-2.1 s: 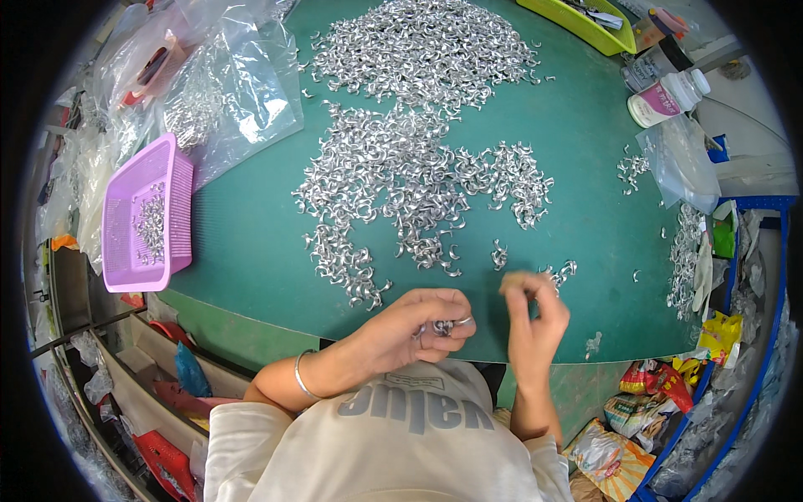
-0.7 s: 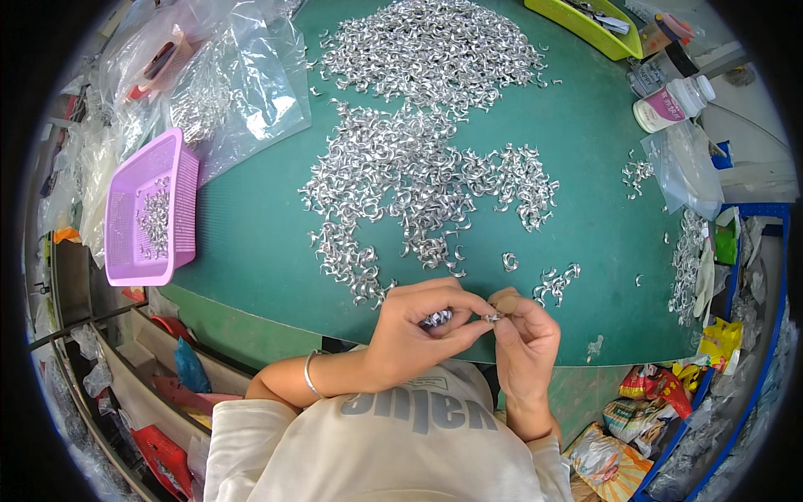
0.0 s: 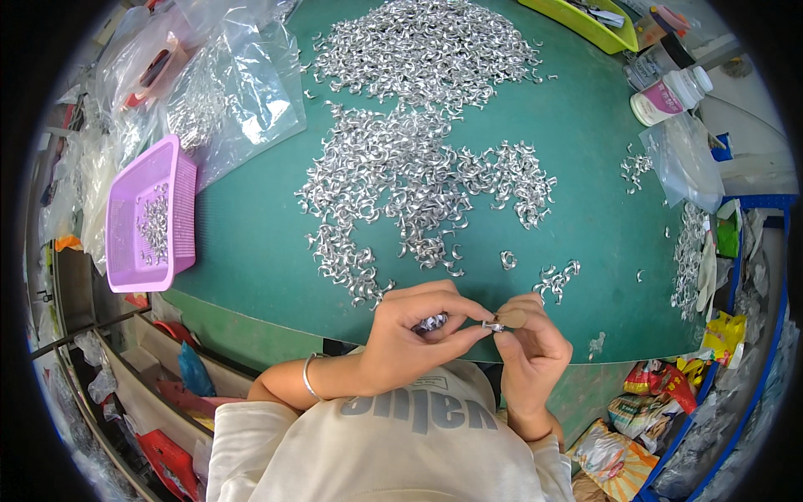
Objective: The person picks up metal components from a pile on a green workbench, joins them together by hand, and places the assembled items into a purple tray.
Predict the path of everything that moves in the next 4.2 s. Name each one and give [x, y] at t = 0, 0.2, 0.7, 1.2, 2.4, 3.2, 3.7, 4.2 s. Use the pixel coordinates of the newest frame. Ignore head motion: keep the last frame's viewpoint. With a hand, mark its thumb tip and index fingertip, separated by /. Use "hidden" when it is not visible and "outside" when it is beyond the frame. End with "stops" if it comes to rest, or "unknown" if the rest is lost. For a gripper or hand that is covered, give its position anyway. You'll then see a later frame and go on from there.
handful of small silver metal parts: [432, 323] [431, 324] [426, 330] [418, 336] [401, 309] [382, 304] [375, 301] [372, 302]
small curved silver metal part: [493, 326] [494, 328] [489, 333] [483, 336] [465, 301] [443, 292] [436, 290] [431, 290]
left hand: [478, 332]/[487, 315] [479, 335]/[488, 317] [477, 352]/[478, 335] [473, 359]/[469, 341] [449, 313]/[450, 303] [429, 305]/[428, 292] [424, 302]/[422, 289] [419, 303]/[417, 290]
right hand: [485, 335]/[497, 319] [485, 335]/[500, 318] [487, 335]/[493, 319] [479, 337]/[485, 322] [523, 270]/[527, 246] [472, 233]/[468, 215] [465, 229]/[470, 222] [464, 225]/[472, 213]

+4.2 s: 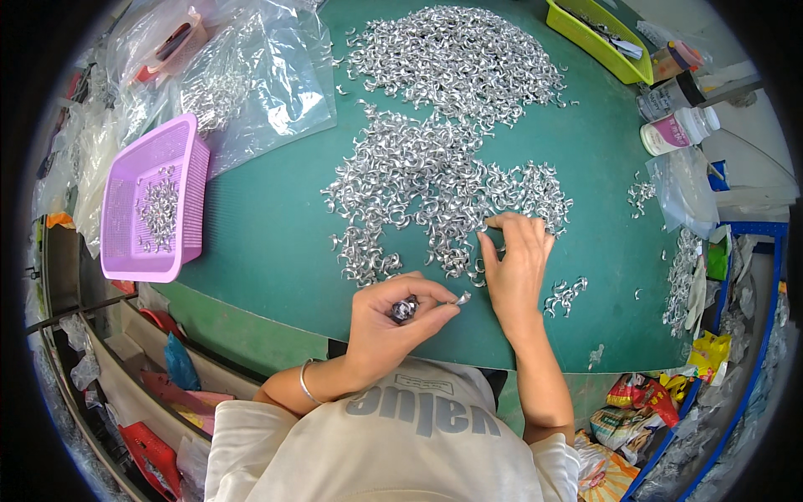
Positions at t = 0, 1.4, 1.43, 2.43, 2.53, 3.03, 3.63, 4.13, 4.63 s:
handful of small silver metal parts: [404, 309] [412, 321] [415, 323] [417, 350] [416, 350] [411, 356] [411, 360] [429, 357] [424, 356]
small curved silver metal part: [463, 299] [476, 314] [480, 318] [486, 354] [485, 355] [481, 364] [483, 366] [498, 366] [496, 365]
small curved silver metal part: hidden [508, 266] [511, 275] [498, 350] [498, 350] [493, 360] [494, 366] [507, 369] [505, 367]
left hand: [450, 311]/[450, 299] [457, 326]/[460, 312] [459, 327]/[463, 313] [468, 355]/[475, 341] [467, 357]/[474, 342] [466, 367]/[476, 352] [466, 371]/[474, 357] [480, 363]/[490, 349] [478, 366]/[488, 350]
right hand: [485, 237]/[495, 226] [510, 274]/[521, 255] [509, 282]/[520, 262] [496, 352]/[508, 346] [498, 353]/[508, 348] [499, 362]/[505, 356] [498, 365]/[508, 360] [487, 375]/[509, 370] [485, 370]/[511, 365]

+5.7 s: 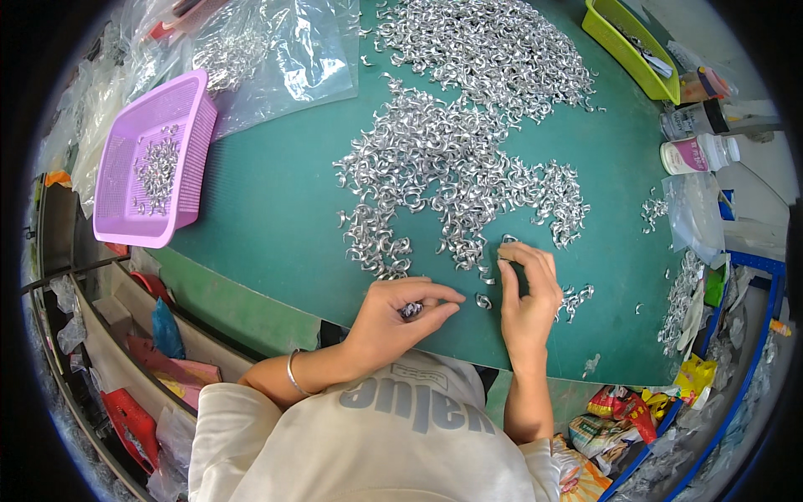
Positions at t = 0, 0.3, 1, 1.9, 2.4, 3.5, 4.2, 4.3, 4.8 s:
handful of small silver metal parts: [410, 310] [434, 314] [429, 347] [414, 355] [166, 220] [356, 314] hidden hidden hidden
small curved silver metal part: hidden [497, 313] [502, 352] [491, 362] [205, 162] hidden hidden hidden hidden
left hand: [451, 312]/[457, 298] [483, 324]/[494, 304] [477, 362]/[487, 348] [472, 367]/[486, 349] [188, 179]/[186, 166] [370, 274]/[390, 298] [378, 283]/[393, 308] [375, 279]/[388, 308] [384, 315]/[391, 319]
right hand: [503, 263]/[506, 253] [491, 317]/[506, 291] [488, 358]/[501, 337] [481, 372]/[500, 352] [522, 309]/[529, 293] [448, 256]/[449, 241] [415, 216]/[416, 210] [426, 219]/[428, 207] [441, 238]/[433, 224]

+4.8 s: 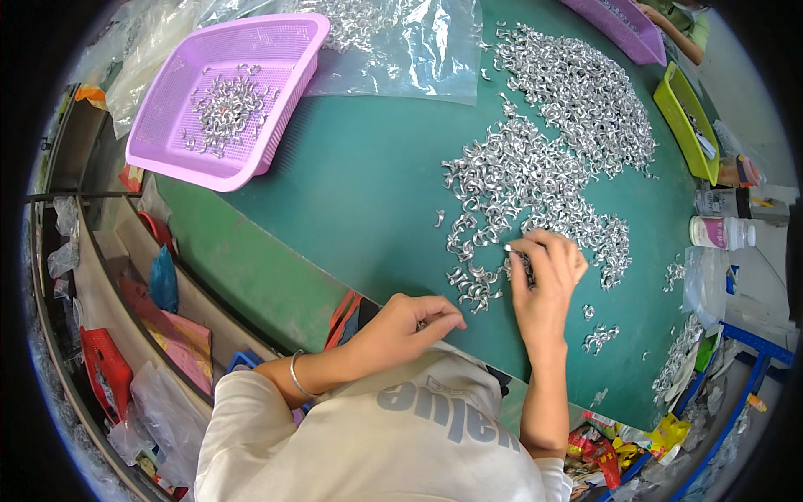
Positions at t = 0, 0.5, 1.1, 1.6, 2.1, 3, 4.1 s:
handful of small silver metal parts: hidden hidden [427, 312] [430, 317] [433, 321] [466, 358] [477, 337]
small curved silver metal part: hidden hidden hidden [498, 293] [502, 314] [531, 367] hidden
left hand: [457, 319]/[457, 324] [442, 323]/[446, 315] [471, 319]/[479, 301] [233, 125]/[225, 110] [473, 329]/[477, 308] [507, 374]/[524, 361] [499, 321]/[510, 330]
right hand: [519, 259]/[519, 245] [480, 274]/[486, 263] [485, 311]/[506, 295] [507, 306]/[513, 290] [504, 318]/[509, 305] [517, 371]/[536, 354] [537, 329]/[550, 321]

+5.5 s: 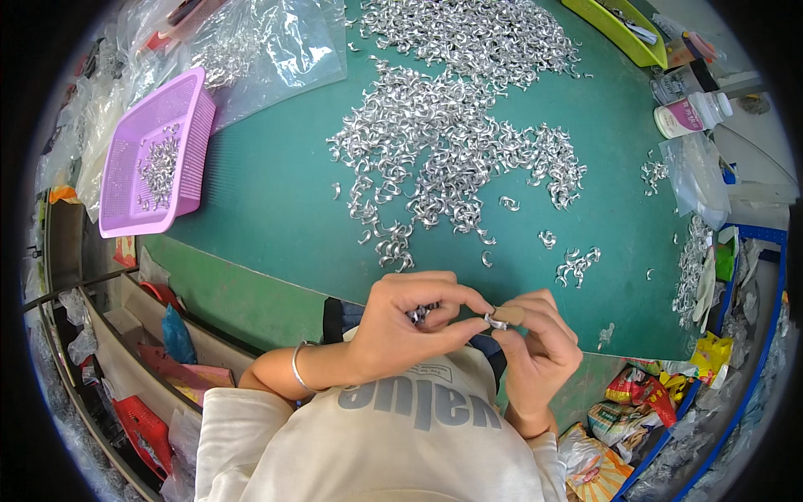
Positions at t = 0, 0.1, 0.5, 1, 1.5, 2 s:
handful of small silver metal parts: [420, 312] [419, 300] [369, 263] [376, 284] [383, 309] [381, 312]
small curved silver metal part: [496, 323] [487, 311] [430, 262] hidden hidden hidden
small curved silver metal part: [486, 259] [486, 259] [490, 252] [499, 277] [476, 306] [470, 314]
left hand: [470, 324]/[480, 310] [466, 311]/[473, 298] [417, 267]/[421, 253] [145, 165]/[138, 158] [453, 310]/[461, 286] [447, 318]/[458, 295]
right hand: [484, 330]/[501, 312] [491, 309]/[511, 288] [495, 265]/[500, 257] [491, 293]/[510, 272] [474, 310]/[504, 293] [469, 319]/[501, 299]

